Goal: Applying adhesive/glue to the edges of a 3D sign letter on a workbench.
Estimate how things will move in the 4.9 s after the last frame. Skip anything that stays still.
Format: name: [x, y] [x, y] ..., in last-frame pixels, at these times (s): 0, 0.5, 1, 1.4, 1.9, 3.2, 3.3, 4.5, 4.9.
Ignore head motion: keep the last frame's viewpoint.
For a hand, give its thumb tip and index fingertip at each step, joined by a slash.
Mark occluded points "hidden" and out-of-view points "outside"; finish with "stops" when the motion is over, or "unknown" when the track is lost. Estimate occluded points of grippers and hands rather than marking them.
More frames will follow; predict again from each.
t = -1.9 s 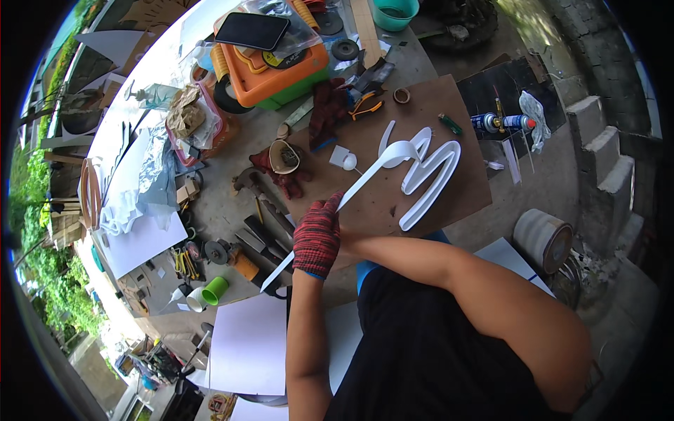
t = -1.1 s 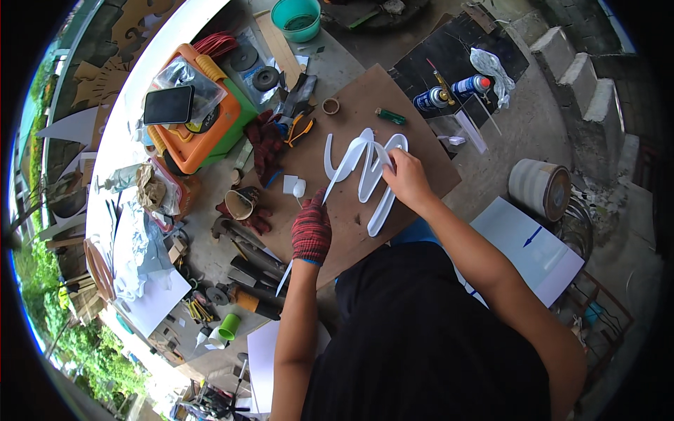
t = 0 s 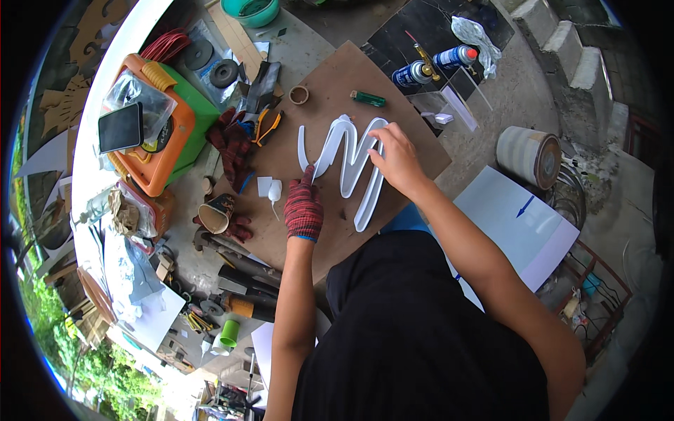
long white plastic strip: [315, 172] [307, 172] [313, 168] [324, 159] [330, 149] [330, 144] [331, 145] [315, 178] [315, 178]
left hand: [312, 190]/[310, 168] [305, 194]/[303, 170] [308, 201]/[306, 173] [318, 188]/[315, 159] [322, 185]/[323, 154] [320, 172]/[320, 139] [320, 172]/[320, 138] [365, 187]/[341, 172] [366, 172]/[342, 161]
right hand: [371, 152]/[372, 136] [347, 172]/[354, 127] [349, 169]/[354, 129] [352, 170]/[360, 133] [353, 170]/[357, 134] [355, 173]/[358, 141] [355, 174]/[358, 142] [387, 160]/[386, 145] [397, 160]/[396, 150]

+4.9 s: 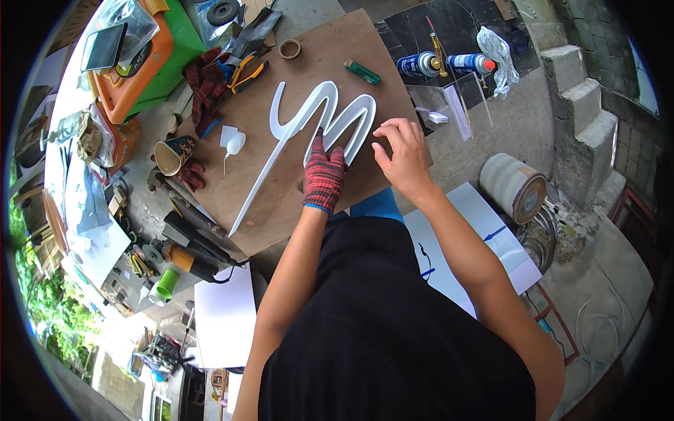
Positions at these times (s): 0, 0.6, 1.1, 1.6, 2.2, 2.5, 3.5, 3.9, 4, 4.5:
long white plastic strip: [283, 142] [283, 142] [283, 142] [277, 145] [285, 146] [288, 146] [304, 138] [295, 152] stops
left hand: [339, 149]/[319, 131] [338, 148]/[321, 131] [338, 144]/[323, 131] [321, 141]/[317, 135] [328, 144]/[321, 136] [333, 148]/[322, 141] [296, 159]/[298, 127] [300, 154]/[307, 125] [299, 154]/[307, 125] [297, 153]/[305, 119]
right hand: [376, 146]/[378, 134] [365, 105]/[362, 89] [303, 101]/[297, 100] [299, 120]/[291, 119] [305, 119]/[297, 116] [306, 76]/[298, 71] [354, 110]/[352, 90] [353, 111]/[353, 92] [352, 111]/[353, 92] [353, 117]/[348, 99]

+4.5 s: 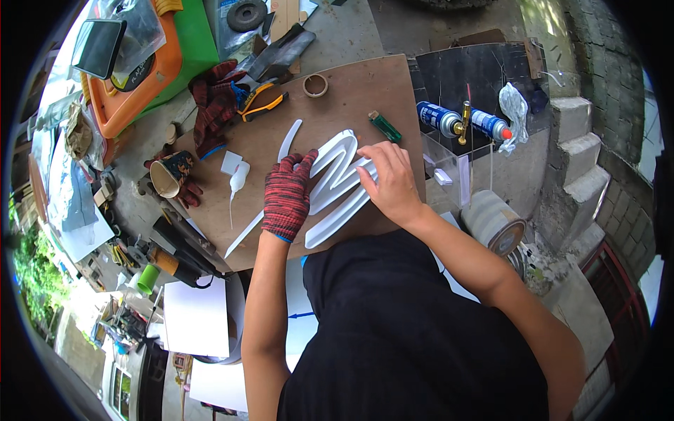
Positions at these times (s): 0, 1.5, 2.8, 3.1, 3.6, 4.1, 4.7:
long white plastic strip: [295, 181] [304, 165] [285, 186] [288, 182] [286, 188] stops
short yellow pencil: hidden [155, 233] [359, 148] [359, 164] [361, 150] [360, 146] [358, 144]
left hand: [298, 186]/[313, 153] [351, 123]/[344, 105] [316, 159]/[325, 134] [305, 174]/[319, 142] [304, 179]/[318, 149] [309, 174]/[326, 143] [305, 169]/[325, 134]
right hand: [363, 169]/[364, 152] [190, 216]/[184, 217] [358, 146]/[351, 135] [357, 164]/[353, 149] [357, 161]/[351, 144] [358, 156]/[353, 141] [360, 144]/[353, 133]

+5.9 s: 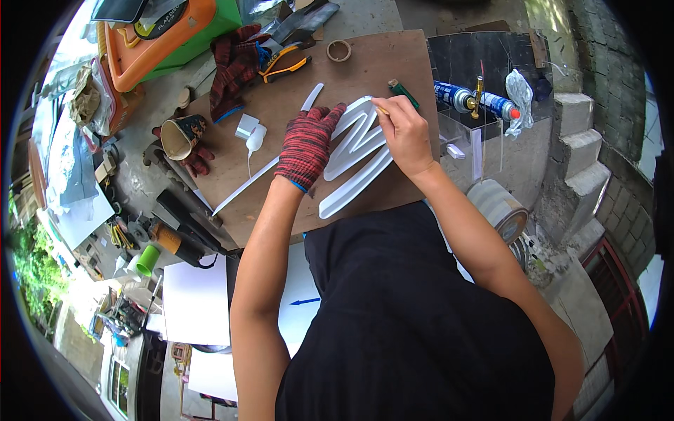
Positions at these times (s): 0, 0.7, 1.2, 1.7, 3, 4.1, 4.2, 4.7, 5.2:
long white plastic strip: [289, 153] [289, 150] [287, 144] [283, 141] [294, 132] [289, 143] [292, 142] stops
short yellow pencil: [382, 109] [380, 108] hidden hidden hidden [405, 125] [403, 127] [398, 133] hidden
left hand: [321, 136]/[340, 106] [321, 137]/[340, 105] [312, 128]/[335, 101] [316, 120]/[333, 94] [342, 151]/[336, 140] [320, 130]/[323, 106] [319, 132]/[325, 107] [321, 138]/[327, 111] [325, 135]/[332, 107]
right hand: [381, 113]/[376, 101] [379, 113]/[373, 102] [371, 107]/[367, 100] [369, 101]/[366, 94] [370, 99]/[368, 94] [403, 127]/[400, 116] [400, 131]/[398, 121] [392, 134]/[392, 123] [379, 126]/[376, 125]

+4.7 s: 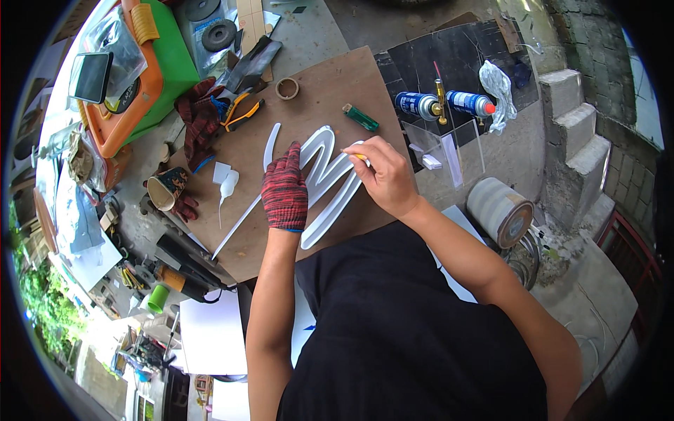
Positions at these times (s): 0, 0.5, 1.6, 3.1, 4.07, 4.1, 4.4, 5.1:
short yellow pencil: [359, 157] hidden hidden hidden [336, 142] [337, 142] hidden hidden
left hand: [294, 172]/[295, 146] [297, 169]/[298, 141] [302, 166]/[299, 143] [318, 180]/[311, 172] [322, 179]/[317, 170] [323, 178]/[317, 169] [327, 179]/[322, 170] [330, 189]/[326, 178]
right hand: [354, 160]/[351, 149] [343, 152]/[340, 152] [346, 144]/[338, 145] [333, 139]/[343, 137] [334, 145]/[329, 140] [335, 146]/[330, 140] [337, 141]/[336, 135] [342, 139]/[338, 132]

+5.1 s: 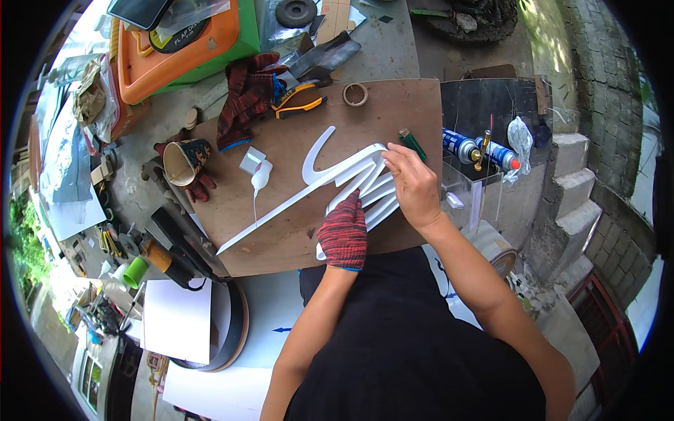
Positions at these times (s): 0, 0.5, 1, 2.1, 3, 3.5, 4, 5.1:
left hand: [358, 204]/[356, 192] [357, 196]/[354, 185] [352, 189]/[348, 178] [348, 181]/[342, 171] [348, 182]/[342, 172] [334, 177]/[349, 150] stops
right hand: [389, 160]/[388, 152] [385, 158]/[385, 151] [382, 150]/[381, 143] [373, 143]/[371, 137] [386, 152]/[385, 147] [389, 163]/[388, 156] [389, 164]/[388, 157] [388, 161]/[384, 153]

